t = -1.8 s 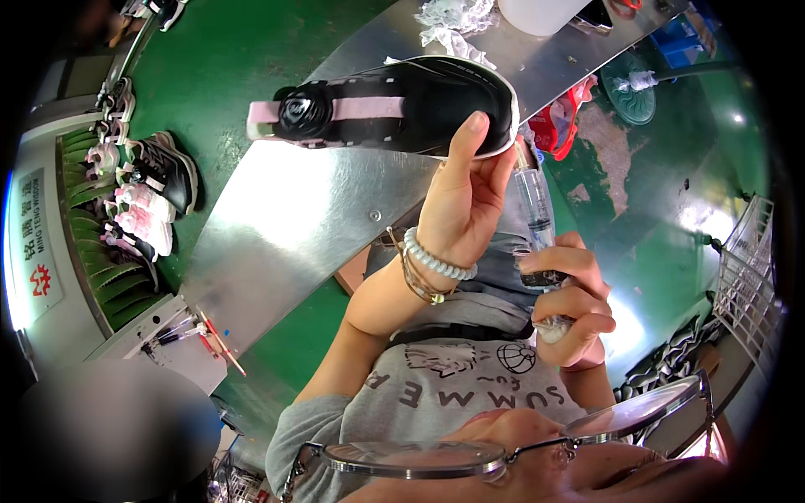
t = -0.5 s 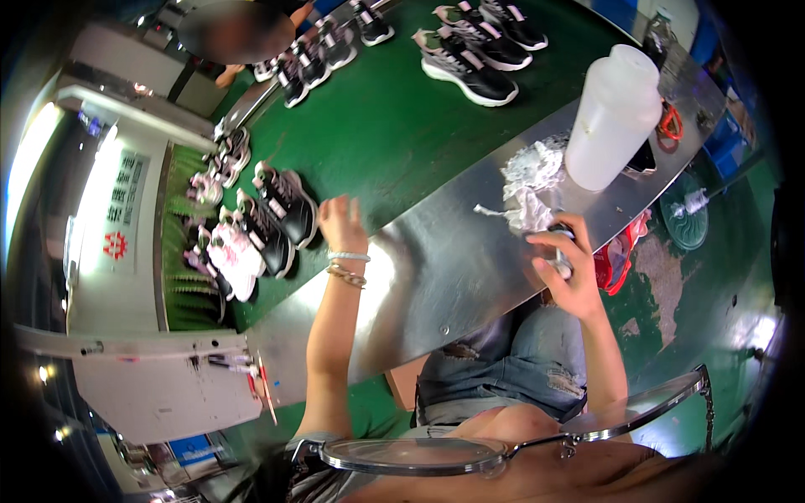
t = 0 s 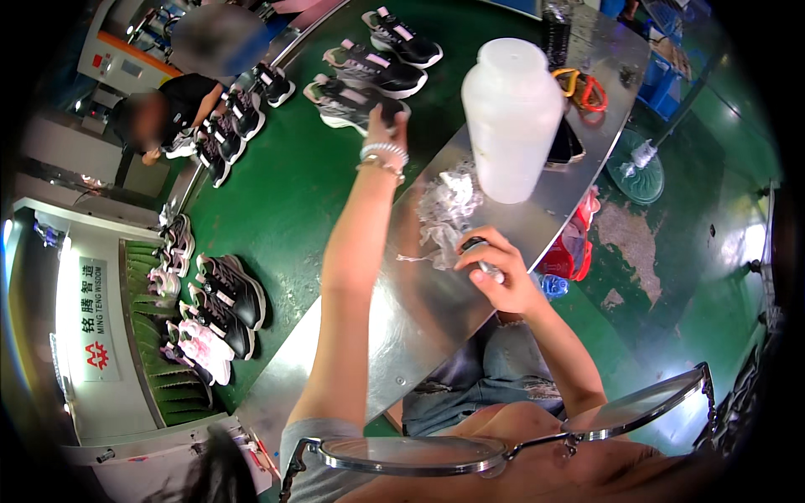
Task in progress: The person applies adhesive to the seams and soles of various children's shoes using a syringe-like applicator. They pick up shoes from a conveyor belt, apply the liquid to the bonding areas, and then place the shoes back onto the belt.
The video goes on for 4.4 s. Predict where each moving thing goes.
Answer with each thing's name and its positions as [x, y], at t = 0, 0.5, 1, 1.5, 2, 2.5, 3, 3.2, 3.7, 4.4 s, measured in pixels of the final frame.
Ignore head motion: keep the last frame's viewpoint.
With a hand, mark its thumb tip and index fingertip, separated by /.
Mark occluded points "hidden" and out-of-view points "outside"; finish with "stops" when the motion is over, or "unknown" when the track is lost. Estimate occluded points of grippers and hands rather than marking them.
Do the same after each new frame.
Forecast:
clear glue syringe: [475, 249] [476, 246] [474, 291] [471, 392] [457, 375] [468, 388] [451, 363] [438, 354] [440, 377] [514, 402]
black and pink sneaker: [356, 107] [357, 386] [307, 415] [302, 425] [292, 392] [339, 356] [356, 336] [367, 360] [399, 378] [408, 360]
left hand: [372, 107]/[387, 111] [342, 430]/[352, 417] [306, 376]/[287, 336] [375, 387]/[352, 328] [332, 361]/[314, 300] [278, 317]/[279, 283] [279, 327]/[296, 328] [306, 387]/[321, 389] [394, 439]/[395, 412] [466, 408]/[487, 356]
right hand: [471, 273]/[466, 268] [474, 268]/[478, 274] [517, 313]/[487, 335] [608, 431]/[509, 458] [538, 401]/[500, 423] [515, 387]/[498, 423] [499, 356]/[481, 401] [488, 347]/[468, 392] [492, 363]/[474, 411] [579, 406]/[547, 450]

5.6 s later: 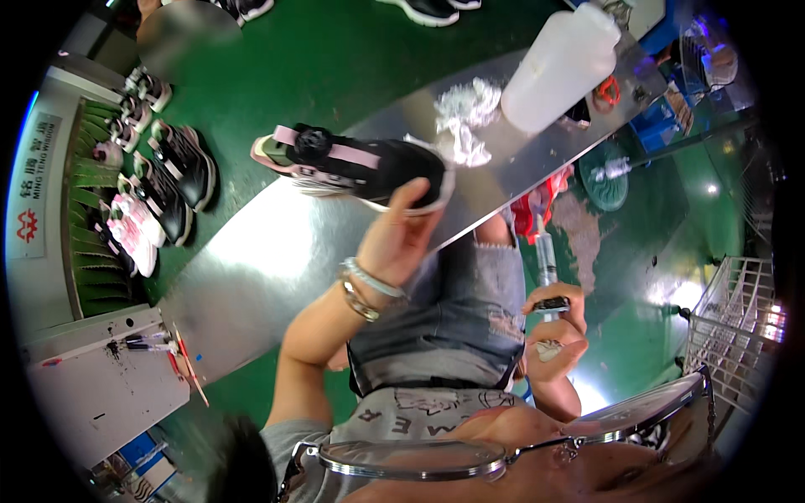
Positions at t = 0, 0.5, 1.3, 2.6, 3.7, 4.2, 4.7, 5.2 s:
clear glue syringe: [547, 270] [517, 199] [489, 153] [500, 249] [456, 269] [445, 252] [435, 247] [450, 266]
black and pink sneaker: [358, 167] [209, 137] [214, 145] stops
black and pink sneaker: [424, 9] [424, 9] outside [347, 223] [425, 88] [348, 186] [344, 248] [378, 258]
left hand: [407, 181]/[426, 183] [204, 163]/[180, 172] outside/[407, 6] [385, 214]/[371, 146] [314, 133]/[317, 109] [255, 142]/[262, 136] [272, 295]/[290, 300] [379, 344]/[377, 302]
right hand: [582, 344]/[530, 337] [537, 230]/[511, 249] [499, 159]/[485, 180] [630, 302]/[533, 328] [515, 263]/[482, 311] [496, 257]/[467, 302] [491, 243]/[458, 295] [510, 256]/[476, 313]

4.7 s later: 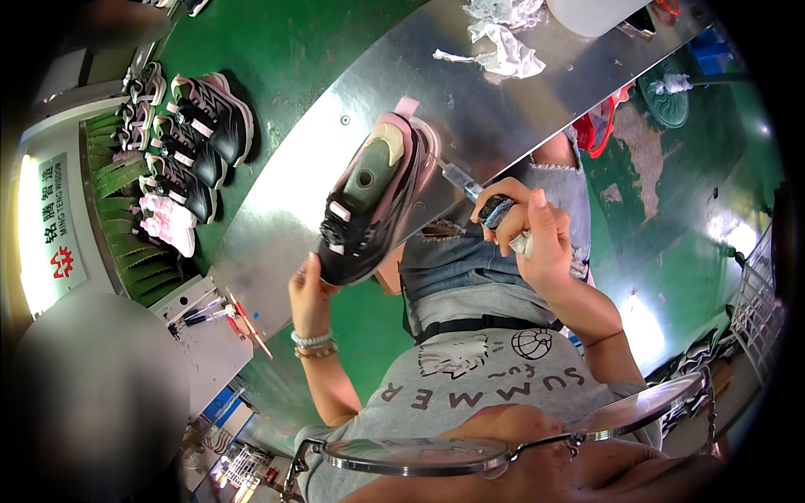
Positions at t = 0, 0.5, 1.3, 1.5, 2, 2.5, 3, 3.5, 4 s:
clear glue syringe: [478, 196] [497, 222] [606, 240] [608, 227] [585, 222] [582, 104] [584, 95] [561, 57] [558, 60]
black and pink sneaker: [375, 199] [416, 206] [444, 163] [446, 146] [436, 104] [417, 106] [417, 107] [419, 127] [401, 141]
left hand: [310, 255]/[331, 255] [425, 298]/[423, 248] [532, 208]/[533, 125] [538, 170]/[532, 112] [522, 121]/[535, 117] [489, 127]/[504, 118] [485, 128]/[502, 119] [501, 184]/[499, 161] [480, 220]/[460, 180]
right hand: [547, 193]/[508, 252] [570, 214]/[528, 277] [680, 297]/[619, 338] [678, 289]/[611, 324] [640, 289]/[575, 304] [544, 151]/[561, 136] [549, 131]/[556, 120] [541, 75]/[539, 67] [539, 75]/[536, 67]

